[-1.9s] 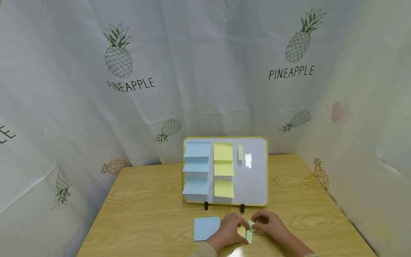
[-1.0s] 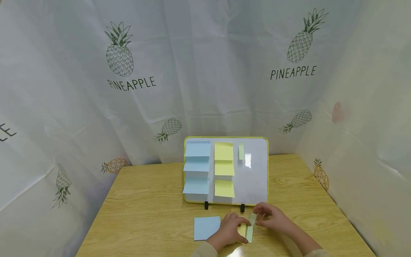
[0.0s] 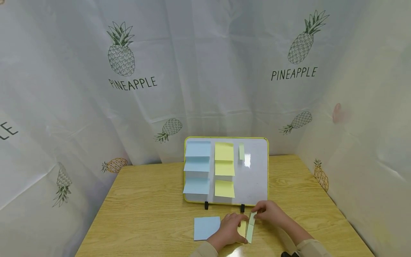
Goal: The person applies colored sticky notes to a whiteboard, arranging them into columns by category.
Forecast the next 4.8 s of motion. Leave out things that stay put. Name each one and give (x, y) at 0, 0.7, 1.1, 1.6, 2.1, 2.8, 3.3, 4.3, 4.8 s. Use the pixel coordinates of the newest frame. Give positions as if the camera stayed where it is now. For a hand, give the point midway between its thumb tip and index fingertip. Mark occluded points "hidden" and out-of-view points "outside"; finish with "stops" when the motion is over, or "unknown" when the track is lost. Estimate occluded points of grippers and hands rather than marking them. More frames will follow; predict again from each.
narrow green sticky note: (252, 218) (253, 213) (253, 212) (256, 205) (255, 185) (244, 169) stops
left hand: (252, 235) (252, 233) (252, 233) (253, 234) (251, 220) (239, 174) (241, 170) (242, 168) (243, 168)
right hand: (255, 219) (255, 213) (257, 210) (259, 203) (260, 185) (248, 177) (246, 177) (245, 182) (250, 195)

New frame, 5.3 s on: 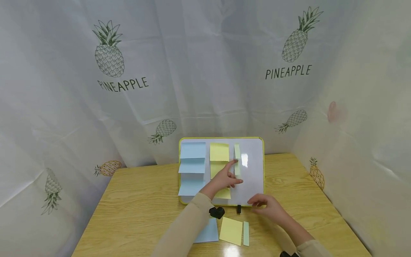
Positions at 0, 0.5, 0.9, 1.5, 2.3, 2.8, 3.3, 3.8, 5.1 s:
narrow green sticky note: (246, 233) (246, 233) (246, 233) (246, 233) (246, 233) (246, 232) (246, 231) (247, 228) (250, 219)
left hand: (243, 172) (244, 186) (244, 207) (243, 231) (244, 242) (246, 242) (246, 241) (249, 239) (250, 239)
right hand: (252, 209) (252, 215) (252, 226) (249, 238) (247, 238) (247, 234) (248, 226) (253, 223) (254, 217)

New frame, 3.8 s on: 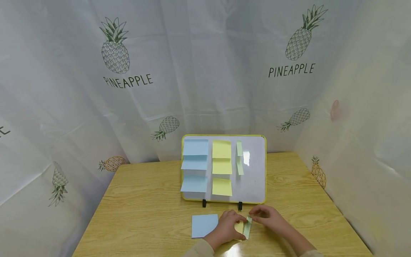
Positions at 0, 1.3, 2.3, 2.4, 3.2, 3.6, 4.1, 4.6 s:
narrow green sticky note: (249, 223) (252, 215) (253, 208) (253, 208) (247, 189) (241, 188) stops
left hand: (250, 235) (251, 235) (251, 233) (251, 233) (243, 206) (230, 188) (229, 187) (233, 186)
right hand: (254, 219) (255, 214) (257, 205) (257, 205) (254, 194) (247, 196) stops

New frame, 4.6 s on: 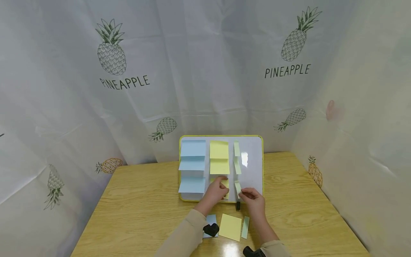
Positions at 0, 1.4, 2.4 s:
left hand: (230, 186) (235, 187) (240, 193)
right hand: (242, 195) (241, 198) (249, 208)

